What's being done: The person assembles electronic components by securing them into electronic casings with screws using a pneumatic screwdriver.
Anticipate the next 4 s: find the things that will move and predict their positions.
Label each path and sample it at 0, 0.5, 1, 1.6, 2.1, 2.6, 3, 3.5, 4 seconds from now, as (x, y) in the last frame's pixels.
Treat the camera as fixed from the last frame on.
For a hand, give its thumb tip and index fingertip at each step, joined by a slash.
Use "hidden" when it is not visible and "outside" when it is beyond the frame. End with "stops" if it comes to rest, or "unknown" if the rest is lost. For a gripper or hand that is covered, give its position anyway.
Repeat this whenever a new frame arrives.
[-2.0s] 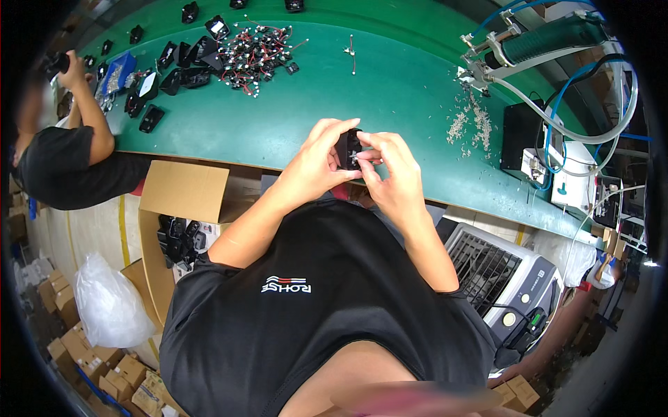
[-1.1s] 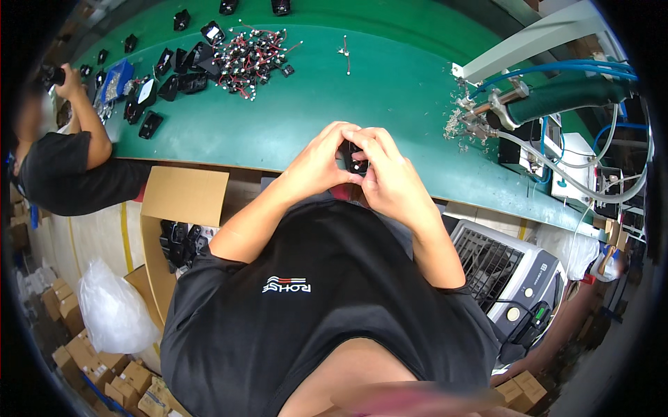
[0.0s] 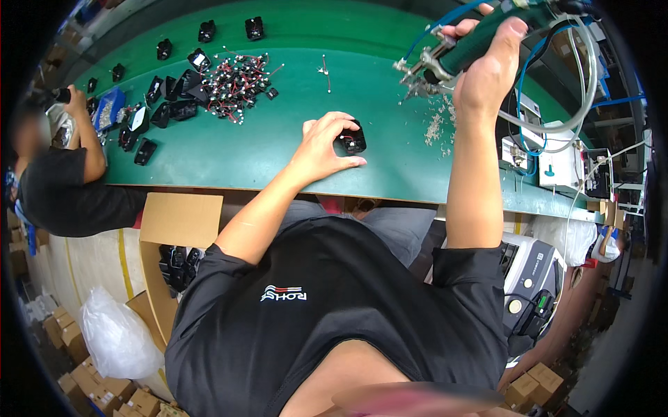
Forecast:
green pneumatic screwdriver: (482, 42) (469, 91) (462, 92) (454, 90) (471, 86) stops
left hand: (360, 163)/(355, 129) (361, 165)/(351, 143) (362, 166)/(351, 145) (363, 164)/(353, 142) (361, 165)/(356, 135) (358, 161)/(352, 146) (357, 160)/(354, 150) (357, 165)/(357, 139) (361, 165)/(353, 130)
right hand: (512, 25)/(483, 10) (522, 133)/(437, 57) (506, 131)/(424, 63) (502, 130)/(421, 63) (521, 126)/(433, 54) (528, 128)/(433, 52) (529, 126)/(434, 50) (525, 122)/(431, 48) (526, 125)/(435, 53)

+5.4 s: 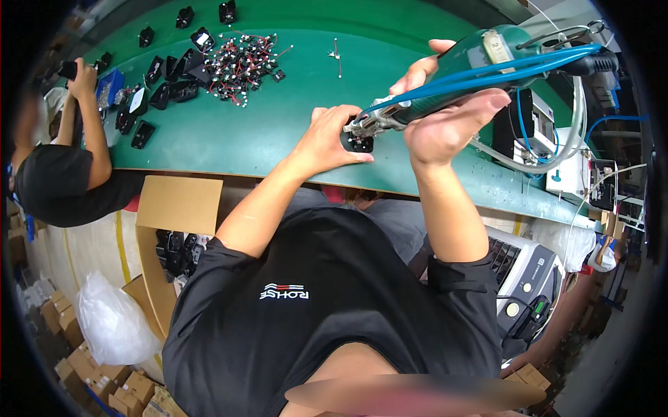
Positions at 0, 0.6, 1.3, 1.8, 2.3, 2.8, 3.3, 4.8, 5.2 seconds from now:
green pneumatic screwdriver: (464, 73) (448, 78) (532, 132) (581, 74) (581, 74) (581, 74) (581, 74) (519, 84) (502, 115)
black plastic casing: (360, 136) (351, 136) (291, 52) (253, 7) stops
black plastic casing: (183, 91) (183, 91) (183, 91) (183, 91) (184, 90) (245, 136) (367, 158) (368, 153) (368, 149)
small wired electronic component: (279, 75) (279, 75) (279, 75) (279, 75) (301, 87) (374, 143) (374, 163) (368, 159) hidden
left hand: (368, 161)/(361, 115) (367, 160)/(359, 111) (278, 16)/outside (176, 89)/(172, 76) (205, 96)/(176, 82) (258, 148)/(239, 114) (363, 178)/(379, 138) (369, 177)/(366, 156) (373, 176)/(366, 157)
right hand: (523, 112)/(432, 39) (499, 120)/(413, 51) (542, 151)/(512, 96) (447, 108)/(492, 84) (296, 92)/(301, 77) (367, 143)/(368, 135) (374, 169)/(378, 164) (542, 69)/(532, 39) (536, 146)/(457, 70)

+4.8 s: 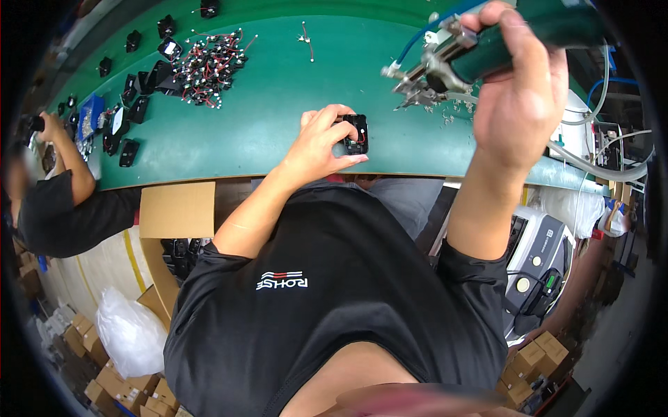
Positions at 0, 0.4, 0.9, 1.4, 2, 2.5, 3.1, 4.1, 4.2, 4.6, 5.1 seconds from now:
green pneumatic screwdriver: (506, 44) (490, 81) (476, 85) (511, 68) (464, 78) (609, 105) (524, 90) outside stops
black plastic casing: (354, 134) (353, 131) (354, 132) (353, 132) (353, 136) (278, 85) outside (215, 3) stops
black plastic casing: (169, 82) (169, 82) (169, 82) (169, 82) (169, 82) (169, 82) hidden (169, 104) (154, 107) (224, 133) (282, 121)
small wired electronic component: hidden hidden hidden hidden hidden hidden hidden (300, 88) (319, 104) (334, 120) (333, 132)
left hand: (359, 160)/(353, 138) (362, 158)/(353, 139) (362, 158)/(353, 140) (362, 158)/(352, 109) (363, 160)/(358, 112) (275, 75)/(297, 62) (253, 7)/outside (167, 99)/(166, 87) (155, 107)/(151, 95) (212, 130)/(226, 106) (255, 115)/(288, 97)
right hand: (530, 23)/outside (533, 116)/(432, 35) (505, 117)/(425, 57) (595, 146)/outside (511, 118)/(411, 44) unknown

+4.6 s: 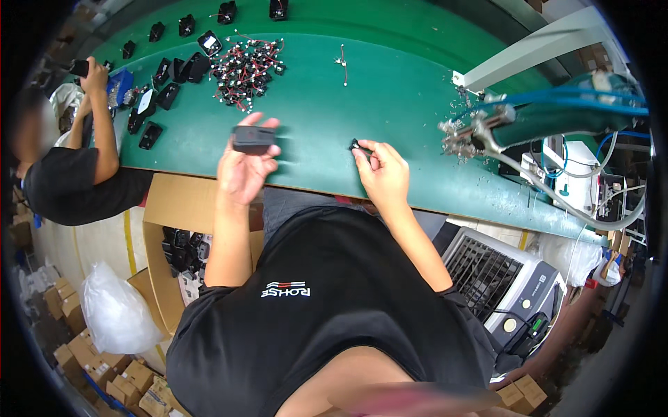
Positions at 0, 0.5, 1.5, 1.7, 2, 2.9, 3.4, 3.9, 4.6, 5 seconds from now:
green pneumatic screwdriver: (548, 117) (548, 117) (548, 117) (548, 117) (548, 117) (548, 117) (515, 110) (481, 108) (514, 106) (481, 104)
black plastic casing: (253, 140) (310, 140) (343, 158) (347, 163) (350, 163) (365, 152) stops
small wired electronic component: (355, 145) (353, 156) (347, 167) (349, 169) (352, 168) (363, 157) (362, 157) hidden hidden hidden
left hand: (239, 134)/(255, 113) (283, 128)/(315, 115) (352, 178)/(350, 132) (354, 179)/(356, 137) (356, 178)/(363, 137) (369, 180)/(365, 145) (371, 177)/(360, 152) (372, 177)/(355, 156) (371, 177)/(362, 149) (373, 176)/(360, 151)
right hand: (358, 152)/(363, 145) (358, 160)/(360, 156) (354, 173)/(356, 167) (354, 174)/(357, 171) (357, 174)/(361, 171) (533, 56)/(576, 64) (558, 165)/(480, 63) (522, 160)/(444, 72) (572, 177)/(483, 54) (520, 157)/(438, 70)

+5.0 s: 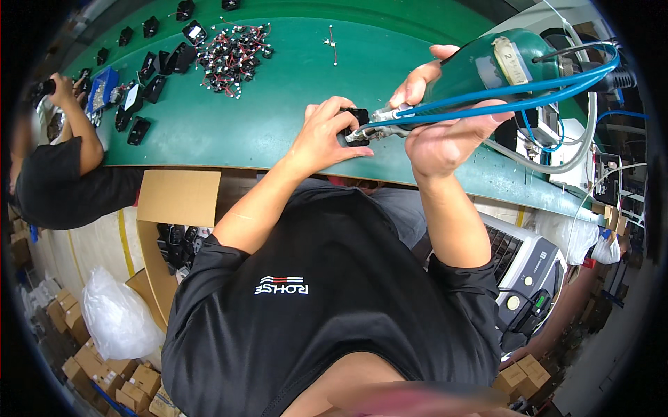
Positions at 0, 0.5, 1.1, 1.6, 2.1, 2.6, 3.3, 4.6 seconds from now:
green pneumatic screwdriver: (475, 79) (561, 74) (535, 53) (568, 66) (597, 91) (594, 86) (588, 82) (496, 75)
left hand: (368, 155)/(354, 130) (367, 154)/(354, 130) (367, 147)/(358, 118) (400, 102)/(406, 97) (449, 100)/(449, 94) (451, 97)/(452, 92) (436, 108)/(444, 97) (368, 146)/(356, 124)
right hand: (521, 126)/(432, 44) (631, 172)/(560, 13) (596, 105)/(510, 6) (616, 118)/(530, 11) (630, 131)/(575, 39) (626, 122)/(570, 34) (619, 113)/(559, 30) (545, 117)/(450, 32)

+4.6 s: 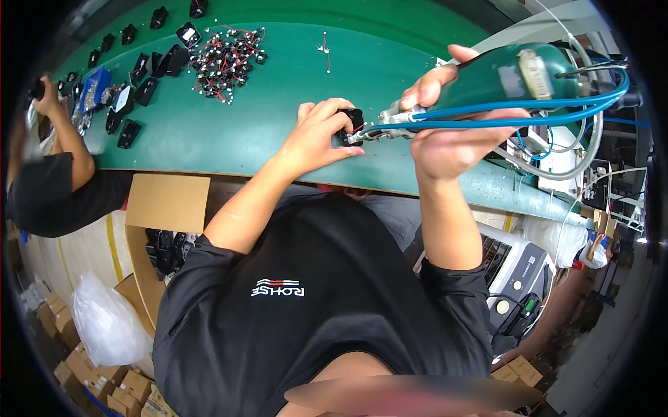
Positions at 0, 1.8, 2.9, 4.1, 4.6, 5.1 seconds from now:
green pneumatic screwdriver: (491, 89) (452, 79) (533, 133) (542, 54) stops
black plastic casing: (351, 126) (347, 129) (210, 6) stops
black plastic casing: (175, 60) (175, 60) (175, 60) (283, 136) (308, 134) (335, 141)
small wired electronic component: hidden hidden hidden (340, 125) (338, 133) (339, 150)
left hand: (358, 154)/(347, 132) (358, 154)/(351, 111) (170, 60)/(187, 18) (305, 157)/(286, 108) (325, 160)/(300, 104) (339, 163)/(340, 117)
right hand: (537, 129)/(446, 44) (493, 114)/(410, 50) (559, 153)/(543, 98) (335, 130)/(352, 127) (347, 140)/(345, 130) (345, 156)/(347, 151)

